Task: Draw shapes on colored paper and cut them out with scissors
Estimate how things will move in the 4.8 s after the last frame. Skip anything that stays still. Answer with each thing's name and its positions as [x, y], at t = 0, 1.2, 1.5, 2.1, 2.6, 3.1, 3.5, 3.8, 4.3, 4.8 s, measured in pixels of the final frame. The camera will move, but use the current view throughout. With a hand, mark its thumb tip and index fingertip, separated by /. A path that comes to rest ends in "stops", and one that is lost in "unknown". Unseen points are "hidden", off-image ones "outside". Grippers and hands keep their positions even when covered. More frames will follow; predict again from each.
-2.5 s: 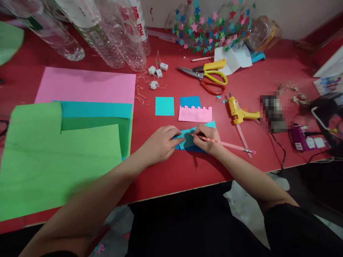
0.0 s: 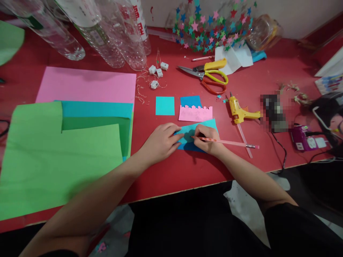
pink pencil: [226, 142] [221, 145] [223, 145] [226, 143] [223, 147] [224, 137] [228, 135] [228, 139] [224, 139] [223, 138]
right hand: [195, 138]/[198, 139] [191, 139]/[193, 142] [193, 137]/[196, 141] [195, 137]/[199, 139] [195, 141]/[197, 144] [193, 137]/[196, 139] [196, 130]/[198, 131] [197, 134]/[198, 133] [194, 137]/[196, 139] [192, 137]/[195, 140]

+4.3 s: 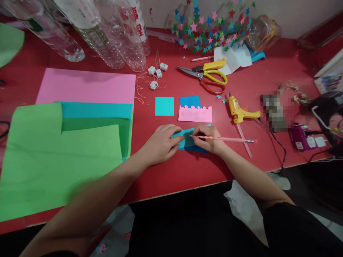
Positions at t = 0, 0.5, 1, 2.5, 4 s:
pink pencil: [223, 138] [222, 138] [221, 139] [219, 143] [221, 148]

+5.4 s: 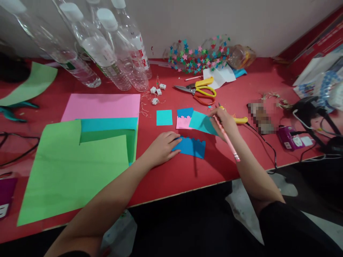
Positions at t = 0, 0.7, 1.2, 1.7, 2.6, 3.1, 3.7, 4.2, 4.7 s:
pink pencil: [227, 138] [210, 134] [204, 154] [205, 179] [182, 106] [202, 133] [215, 144] [214, 150] [231, 151]
turquoise paper strip: [203, 123] [195, 123] stops
dark blue notched paper strip: [190, 147] [192, 148] [192, 147] [184, 145] [173, 93] [174, 99] stops
large light green paper sheet: [75, 166] [75, 166] [75, 166] [75, 166] [75, 166] [75, 166] [75, 166] [80, 172] [81, 182]
left hand: [181, 151]/[183, 140] [183, 153]/[184, 140] [182, 151]/[184, 144] [178, 151]/[181, 146] [166, 139]/[166, 128] [78, 104]/[77, 96] [114, 137]/[110, 122] [114, 146]/[115, 135] unknown
right hand: [212, 118]/[209, 118] [198, 121]/[198, 117] [191, 143]/[188, 134] [190, 152]/[184, 150] [184, 91]/[180, 93] [191, 117]/[192, 111] [205, 125]/[206, 121] [203, 129]/[202, 126] [209, 127]/[205, 128]

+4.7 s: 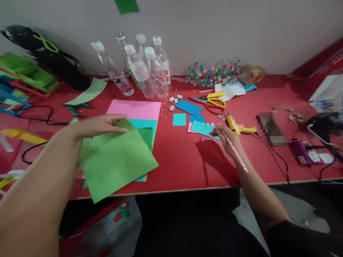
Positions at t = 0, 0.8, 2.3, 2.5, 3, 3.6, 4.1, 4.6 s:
pink pencil: [235, 151] [154, 140] [205, 110] stops
large light green paper sheet: [115, 159] [121, 174] [170, 170] [175, 167] [174, 165] [179, 162] [183, 142] [146, 108]
dark green paper sheet: [146, 138] [136, 135] [181, 173] stops
scissors with yellow and red handles: [209, 103] [209, 103] [209, 103] [209, 103] [207, 101] [209, 141] [220, 117] [231, 116]
right hand: [216, 131]/[213, 132] [151, 130]/[148, 128] [211, 144]/[210, 147] [220, 118]/[217, 118] [215, 104]/[215, 98] [203, 151]/[210, 147] [208, 131]/[214, 128] [217, 126]/[221, 128]

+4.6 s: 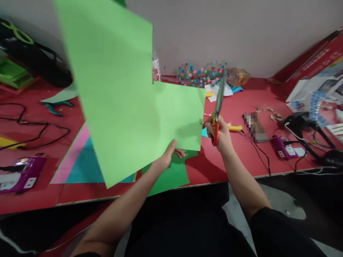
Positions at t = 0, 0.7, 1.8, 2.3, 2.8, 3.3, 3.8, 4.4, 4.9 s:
large light green paper sheet: [131, 104] [153, 114] [103, 97] [126, 105] [111, 101] [121, 104] [130, 108] [139, 112] [145, 111]
scissors with yellow and red handles: [217, 114] [221, 109] [191, 143] [192, 145] [190, 145] [190, 144] [191, 139] [192, 133] [193, 131]
left hand: [178, 138]/[182, 155] [175, 129]/[181, 133] [175, 122]/[177, 138] [166, 125]/[171, 136] [169, 123]/[178, 140] [177, 130]/[181, 149] [182, 134]/[182, 153] [183, 140]/[180, 157] [186, 143]/[180, 160]
right hand: [204, 124]/[209, 126] [206, 111]/[207, 118] [184, 149]/[190, 154] [186, 150]/[193, 155] [185, 150]/[193, 156] [185, 149]/[192, 157] [184, 144]/[190, 153] [183, 138]/[190, 149] [187, 134]/[193, 143]

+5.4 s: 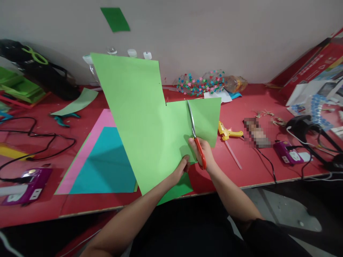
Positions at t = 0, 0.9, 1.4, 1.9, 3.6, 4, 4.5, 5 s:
large light green paper sheet: [153, 128] [157, 130] [163, 136] [115, 148] [115, 144] stops
dark green paper sheet: [178, 188] [178, 188] [178, 188] [178, 188] [178, 188] [178, 188] [170, 172] [175, 154]
scissors with yellow and red handles: [195, 136] [197, 133] [197, 132] [199, 127] [194, 139] [202, 130] [191, 136] [214, 124]
small light green paper rectangle: [207, 120] [199, 128] [194, 131] [191, 134] [199, 129] [196, 135] [202, 125] [202, 125]
left hand: [191, 154]/[185, 172] [185, 155]/[186, 172] [161, 154]/[158, 147] [118, 162]/[92, 157] [167, 108]/[164, 95] [176, 147]/[176, 132] [173, 146]/[174, 142] [155, 133]/[157, 130]
right hand: [188, 137]/[196, 148] [191, 133]/[191, 144] [184, 140]/[190, 144] [194, 137]/[199, 137] [193, 145]/[195, 141] [197, 137]/[202, 138] [190, 141]/[194, 140] [204, 131]/[209, 130]

